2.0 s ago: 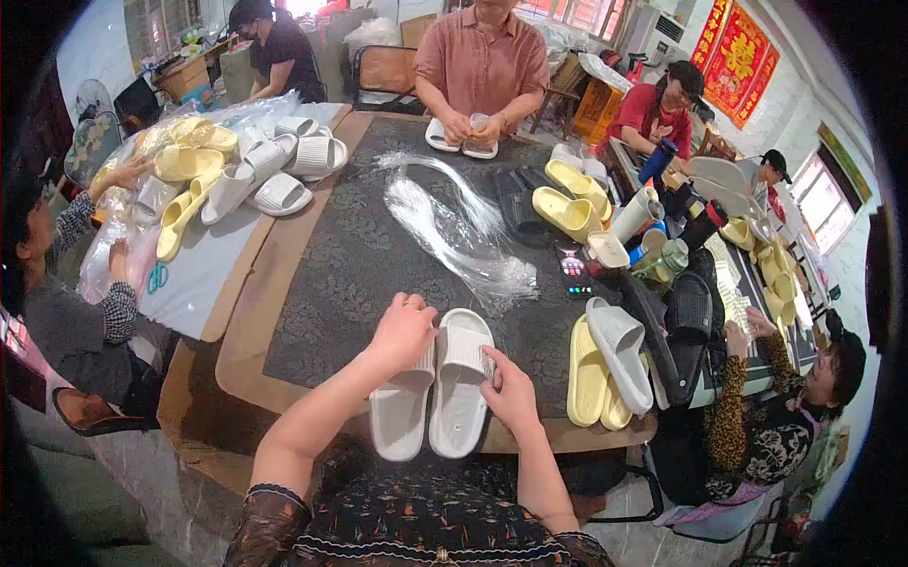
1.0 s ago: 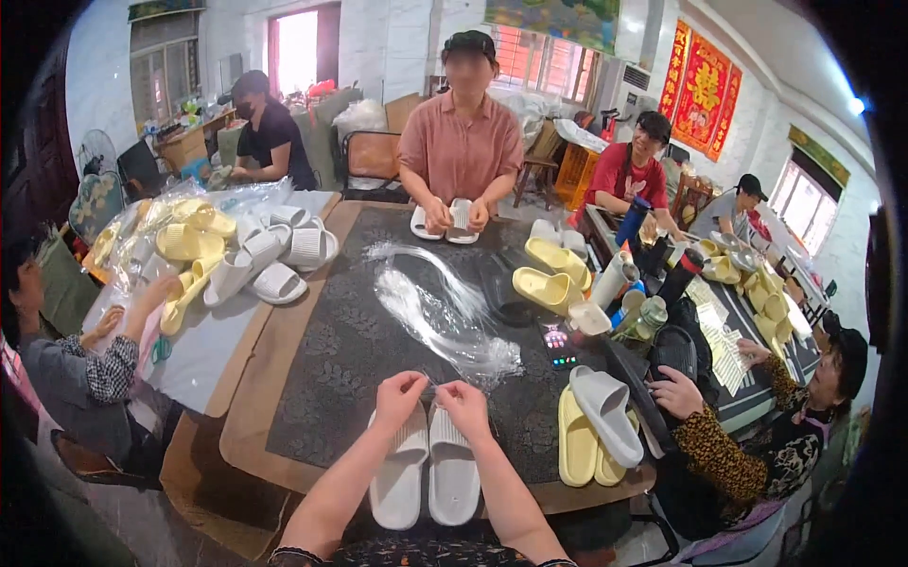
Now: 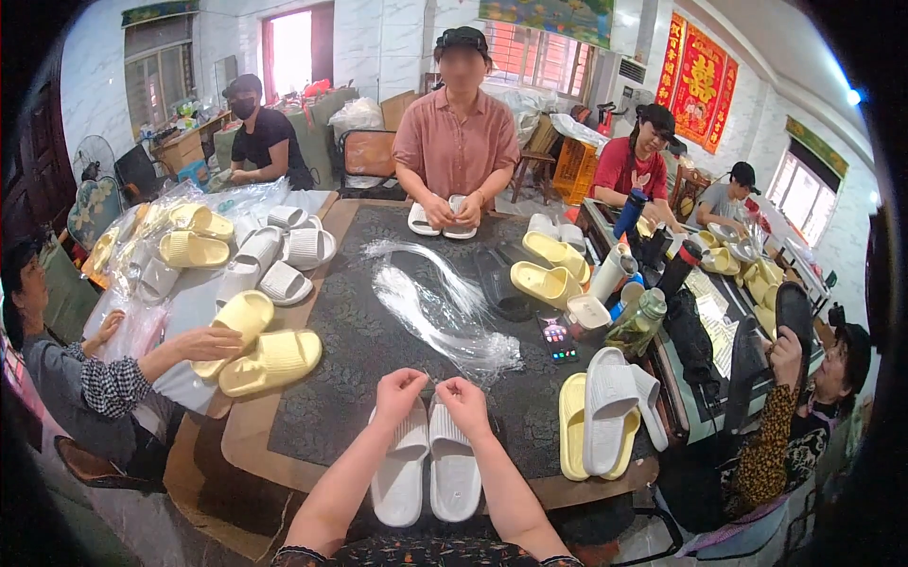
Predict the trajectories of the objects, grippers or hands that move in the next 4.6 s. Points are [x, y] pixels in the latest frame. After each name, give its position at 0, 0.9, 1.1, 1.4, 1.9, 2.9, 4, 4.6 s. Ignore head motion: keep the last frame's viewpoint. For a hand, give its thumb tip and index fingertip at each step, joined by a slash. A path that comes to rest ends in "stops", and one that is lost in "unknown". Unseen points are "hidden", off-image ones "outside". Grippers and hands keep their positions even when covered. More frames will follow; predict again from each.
light gray slipper: [454, 462] [454, 462] [454, 462] [454, 462] [454, 462] [454, 462] [454, 444] [454, 445]
yellow slipper: [236, 330] [236, 330] [236, 330] [236, 330] [236, 330] [236, 330] [236, 330] [248, 348]
yellow slipper: [271, 363] [271, 363] [271, 363] [271, 363] [271, 363] [271, 363] [271, 363] [285, 380]
left hand: [428, 381]/[427, 380] [431, 380]/[429, 376] [433, 382]/[432, 379] [432, 381]/[431, 377] [434, 384]/[433, 382] [417, 368]/[418, 370] [279, 364]/[255, 343] [270, 364]/[259, 352]
right hand: [442, 388]/[442, 388] [443, 388]/[443, 389] [442, 388]/[443, 389] [442, 388]/[443, 389] [443, 388]/[444, 388] [455, 388]/[458, 386] [419, 449]/[440, 450] [416, 450]/[436, 452]

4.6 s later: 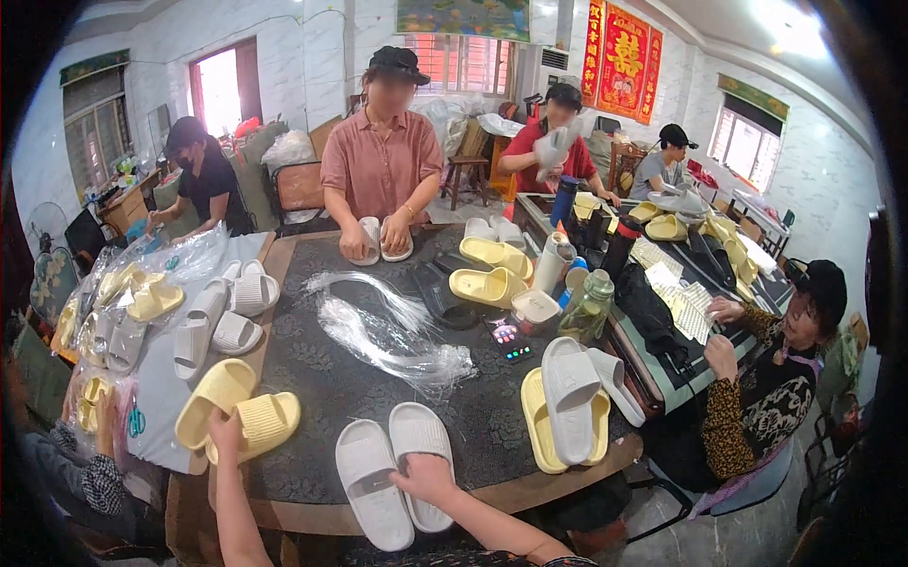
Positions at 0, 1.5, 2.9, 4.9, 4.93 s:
light gray slipper: [373, 483] [484, 459] [652, 379] stops
light gray slipper: [423, 462] [535, 421] [709, 352] stops
yellow slipper: [216, 401] [345, 449] [337, 449] [386, 488] [386, 488]
yellow slipper: [257, 427] [400, 481] [399, 481] [434, 480] [434, 480]
left hand: [240, 413]/[228, 403] [359, 478]/[353, 456] [341, 471]/[340, 460] [390, 407]/[388, 405] [390, 406]/[388, 403]
right hand: [392, 473]/[412, 471] [520, 460]/[531, 455] [513, 427]/[528, 405] [427, 421]/[428, 406] [419, 414]/[421, 399]

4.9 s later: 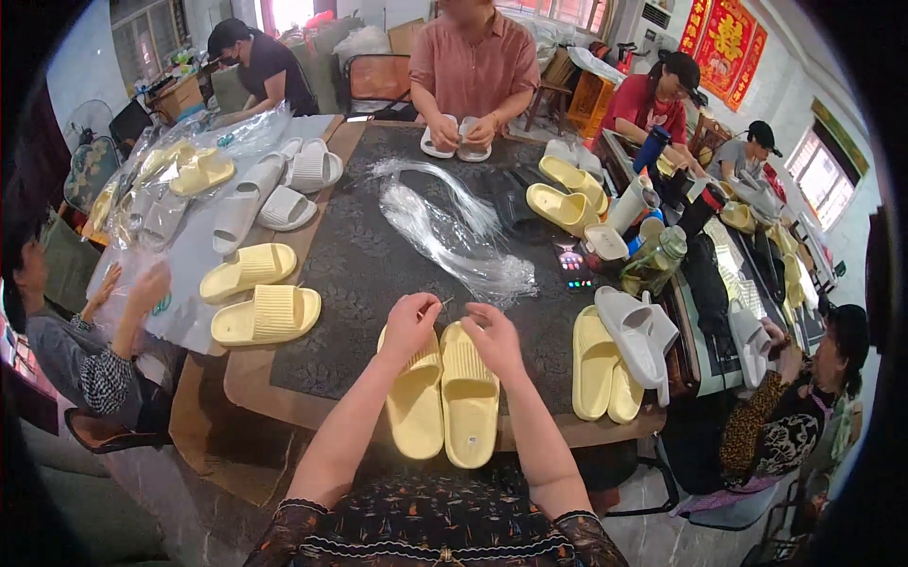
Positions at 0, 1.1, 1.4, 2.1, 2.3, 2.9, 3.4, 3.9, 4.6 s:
yellow slipper: [413, 395] [413, 395] [413, 395] [413, 395] [413, 395] [413, 395] [412, 395] [414, 384] [420, 375]
yellow slipper: [470, 394] [470, 394] [470, 394] [470, 394] [470, 394] [470, 394] [469, 387] [470, 379] [480, 376]
yellow slipper: [248, 271] [248, 271] [248, 271] [248, 271] [248, 271] [248, 271] [248, 271] [248, 271] [289, 335]
yellow slipper: [267, 316] [267, 316] [267, 316] [267, 316] [267, 316] [267, 316] [267, 316] [267, 316] [334, 366]
left hand: [438, 307]/[436, 303] [441, 313]/[437, 309] [442, 313]/[437, 310] [443, 314]/[439, 309] [442, 313]/[438, 309] [438, 308]/[434, 305] [431, 304]/[430, 307] [247, 306]/[232, 287] [307, 345]/[298, 344]
right hand: [467, 322]/[472, 306] [449, 314]/[449, 313] [448, 316]/[448, 315] [452, 313]/[452, 312] [453, 312]/[453, 311] [478, 306]/[480, 304] [425, 397]/[451, 395] [433, 378]/[452, 390] [444, 377]/[460, 388]

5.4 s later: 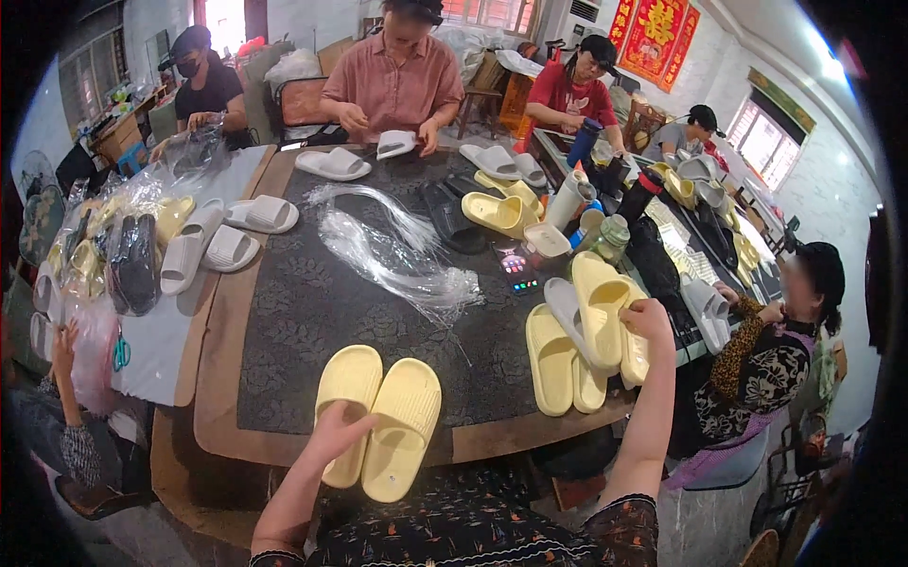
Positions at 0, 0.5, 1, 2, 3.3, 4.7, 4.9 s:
yellow slipper: [345, 411] [354, 387] [361, 398] [372, 422] stops
yellow slipper: [402, 428] [402, 427] [411, 433] [435, 405] [433, 413] stops
left hand: [373, 419]/[359, 409] [382, 400]/[367, 376] [390, 428]/[346, 391] [395, 351]/[393, 347] [394, 336]/[391, 334] stops
right hand: [622, 313]/[631, 322] [455, 393]/[466, 370] [423, 436]/[416, 396] [438, 393]/[430, 375] [403, 337]/[405, 336] stops

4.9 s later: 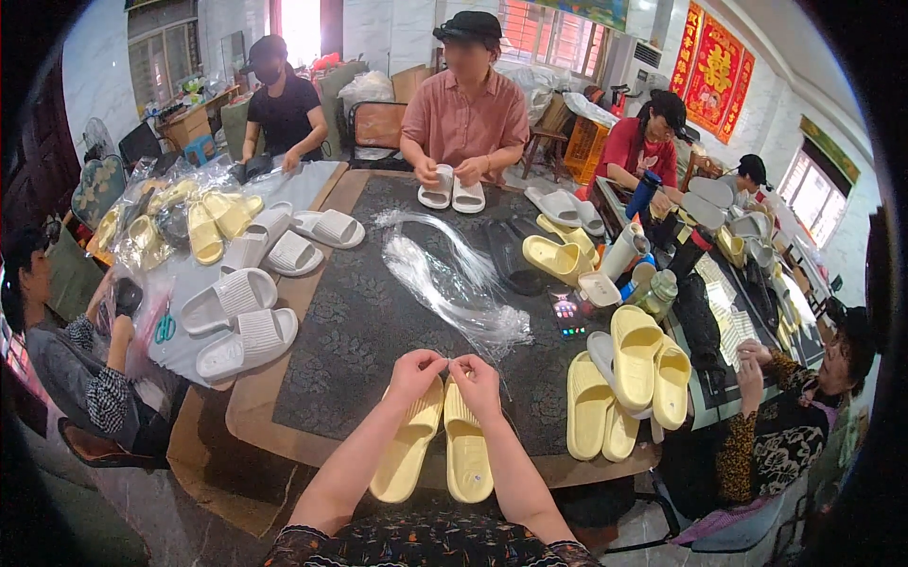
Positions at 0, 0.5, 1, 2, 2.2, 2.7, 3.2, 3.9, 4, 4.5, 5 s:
yellow slipper: [407, 441] [407, 441] [407, 441] [407, 441] [407, 441] [407, 441] [407, 441] [409, 439] [409, 441] [417, 439] [442, 447]
yellow slipper: [468, 441] [468, 441] [468, 441] [468, 441] [468, 441] [468, 441] [468, 441] [468, 427] [466, 426] [472, 425] [492, 401]
black slipper: hidden hidden hidden hidden hidden hidden [223, 272] [223, 272] [223, 272] [223, 272] [302, 346]
black slipper: hidden hidden hidden hidden hidden hidden [234, 312] [234, 312] [234, 312] [243, 308] [374, 381]
left hand: [442, 360]/[439, 360] [438, 355]/[437, 356] [444, 360]/[442, 363] [439, 357]/[438, 359] [440, 356]/[438, 358] [441, 359]/[440, 358] [431, 347]/[431, 353] [432, 348]/[432, 352] [425, 349]/[421, 340] [244, 305]/[225, 302] [371, 381]/[364, 367]
right hand: [452, 364]/[454, 365] [451, 366]/[453, 365] [453, 365]/[455, 365] [451, 365]/[453, 364] [453, 364]/[453, 363] [453, 365]/[453, 364] [454, 388]/[459, 385] [429, 432]/[454, 430] [434, 432]/[456, 433] [439, 432]/[455, 431] [480, 445]/[488, 434]

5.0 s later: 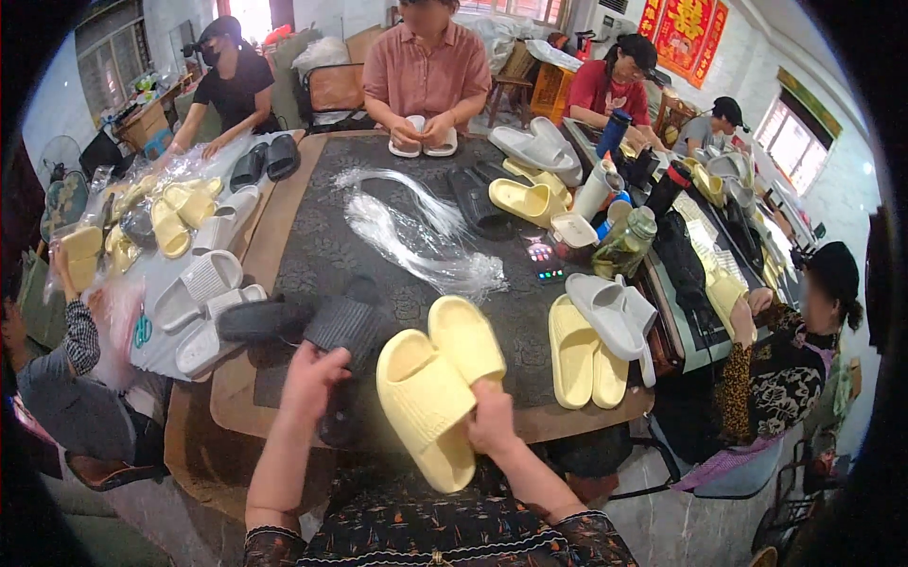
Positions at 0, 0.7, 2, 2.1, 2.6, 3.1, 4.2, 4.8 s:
yellow slipper: [424, 408] [624, 313] [617, 310] stops
yellow slipper: [470, 354] [657, 288] [656, 302] stops
black slipper: [265, 322] [332, 342] [373, 414] stops
black slipper: [345, 347] [422, 386] [434, 394] stops
left hand: [341, 348]/[334, 335] [356, 348]/[352, 332] [405, 331]/[404, 326] [402, 323]/[402, 319] [393, 310]/[393, 306] [411, 330]/[409, 326] [404, 326]/[402, 321] [400, 319]/[398, 315]
right hand: [463, 402]/[470, 390] [654, 293]/[663, 292] [451, 387]/[445, 350] [451, 388]/[447, 352] [409, 322]/[415, 308] [435, 305]/[438, 305] [423, 316]/[427, 314] [415, 322]/[418, 319]

